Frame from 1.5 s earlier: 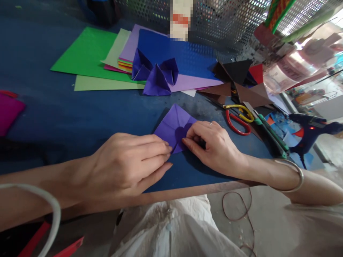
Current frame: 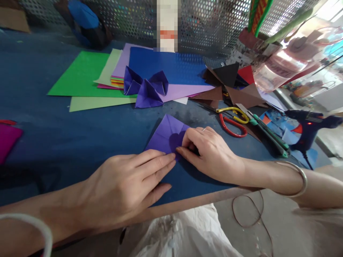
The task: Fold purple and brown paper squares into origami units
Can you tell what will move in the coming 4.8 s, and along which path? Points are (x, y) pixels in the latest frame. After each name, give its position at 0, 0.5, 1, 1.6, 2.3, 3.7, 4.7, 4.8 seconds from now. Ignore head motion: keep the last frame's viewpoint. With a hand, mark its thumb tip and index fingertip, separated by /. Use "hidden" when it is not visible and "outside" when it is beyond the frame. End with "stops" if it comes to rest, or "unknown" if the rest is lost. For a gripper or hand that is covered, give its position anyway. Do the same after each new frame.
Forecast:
purple paper square: (168, 137) (169, 137) (169, 137) (170, 137) (172, 137) (171, 141) (172, 145) (170, 148)
left hand: (169, 180)/(176, 165) (170, 178)/(179, 163) (172, 180)/(178, 162) (171, 180)/(179, 162) (170, 179)/(178, 163) (162, 180)/(172, 169) (143, 154)/(163, 159) (145, 159)/(164, 164)
right hand: (178, 148)/(186, 149) (179, 147)/(186, 149) (179, 153)/(183, 144) (183, 150)/(180, 139) (196, 145)/(182, 141) (197, 152)/(179, 141) (196, 162)/(178, 163) (194, 167)/(178, 166)

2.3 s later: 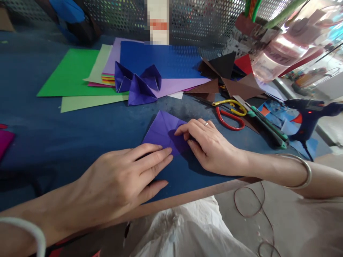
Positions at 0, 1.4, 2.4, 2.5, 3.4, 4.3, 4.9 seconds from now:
purple paper square: (166, 133) (165, 137) (166, 141) (164, 145) (171, 142) (169, 141) (165, 140)
left hand: (165, 176)/(173, 159) (156, 177)/(167, 166) (137, 151)/(157, 156) (139, 157)/(158, 161) (167, 151)/(160, 155) (165, 150)/(161, 154) (158, 168)/(169, 160)
right hand: (191, 140)/(177, 137) (193, 148)/(174, 137) (192, 157)/(174, 159) (190, 163)/(173, 162) (188, 173)/(176, 171) (188, 173)/(176, 170) (190, 157)/(174, 161)

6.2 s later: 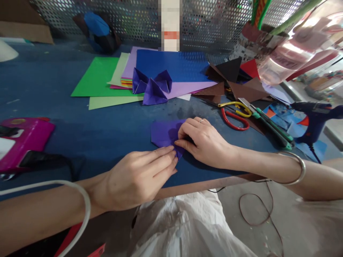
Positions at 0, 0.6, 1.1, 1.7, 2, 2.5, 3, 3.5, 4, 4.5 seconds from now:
left hand: (173, 167)/(176, 165) (178, 170)/(183, 161) (181, 176)/(182, 159) (179, 176)/(184, 159) (179, 177)/(183, 161) (181, 178)/(177, 158) (186, 177)/(164, 150) (179, 180)/(181, 166) (190, 205)/(197, 167) (171, 154)/(165, 133)
right hand: (175, 140)/(180, 140) (174, 141)/(181, 140) (180, 145)/(180, 135) (192, 131)/(186, 129) (194, 147)/(176, 151) (193, 151)/(174, 149) stops

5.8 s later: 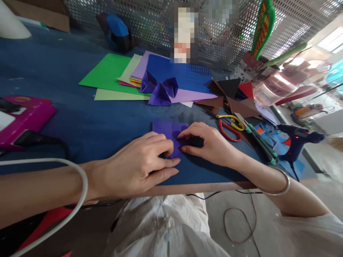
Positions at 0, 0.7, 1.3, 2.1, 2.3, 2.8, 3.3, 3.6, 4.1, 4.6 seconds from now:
purple paper square: (173, 137) (173, 138) (175, 139) (176, 139) (176, 139) (175, 138) (175, 138) (176, 138) (168, 137) (182, 123)
left hand: (176, 167)/(179, 165) (175, 169)/(180, 166) (171, 152)/(169, 155) (170, 156)/(161, 153) (168, 153)/(158, 150) (163, 147)/(149, 142) (160, 146)/(147, 140) (165, 113)/(154, 112) (177, 127)/(179, 118) (171, 124)/(174, 119)
right hand: (181, 148)/(178, 139) (191, 135)/(186, 130) (191, 150)/(172, 155) (195, 154)/(175, 162) (196, 155)/(175, 162) (196, 156)/(175, 162) (196, 156)/(175, 162) (196, 156)/(175, 161) (196, 151)/(176, 153) (189, 145)/(186, 130)

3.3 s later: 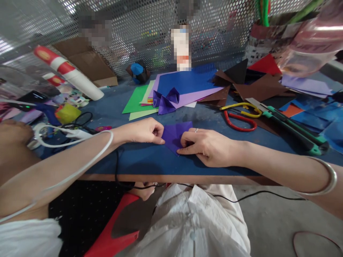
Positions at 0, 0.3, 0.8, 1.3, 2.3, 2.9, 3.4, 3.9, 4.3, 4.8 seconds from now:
purple paper square: (176, 136) (176, 136) (169, 136) (177, 123) (179, 137) (177, 137) (176, 136) (177, 136) (178, 134) (179, 134)
left hand: (166, 144)/(155, 141) (167, 118)/(159, 118) (175, 127)/(182, 119) (169, 126)/(175, 121) (174, 149)/(177, 138) (172, 155)/(178, 151) (175, 155)/(178, 153) (174, 155)/(178, 153) (177, 155)/(186, 149) (177, 155)/(186, 150)
right hand: (197, 150)/(178, 156) (197, 150)/(178, 156) (194, 145)/(177, 148) (184, 140)/(177, 128) (192, 145)/(186, 149) (190, 151)/(187, 150) (183, 139)/(188, 140) stops

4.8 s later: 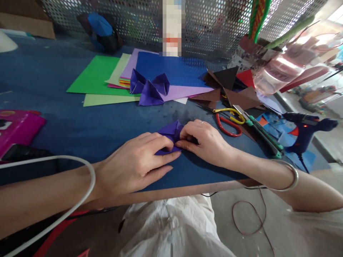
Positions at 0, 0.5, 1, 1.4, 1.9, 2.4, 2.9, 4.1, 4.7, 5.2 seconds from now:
left hand: (171, 164)/(182, 156) (171, 164)/(174, 159) (172, 169)/(174, 162) (169, 166)/(168, 166) (176, 166)/(179, 156) (176, 171)/(179, 156) (175, 169)/(179, 158) (177, 169)/(180, 158) (176, 170)/(180, 160) (172, 169)/(177, 163)
right hand: (176, 143)/(183, 143) (175, 143)/(183, 143) (175, 141)/(182, 142) (175, 141)/(183, 142) (175, 141)/(182, 141) (176, 141)/(182, 138) (179, 146)/(182, 133) (179, 148)/(184, 129) (190, 143)/(188, 123) (195, 140)/(188, 127)

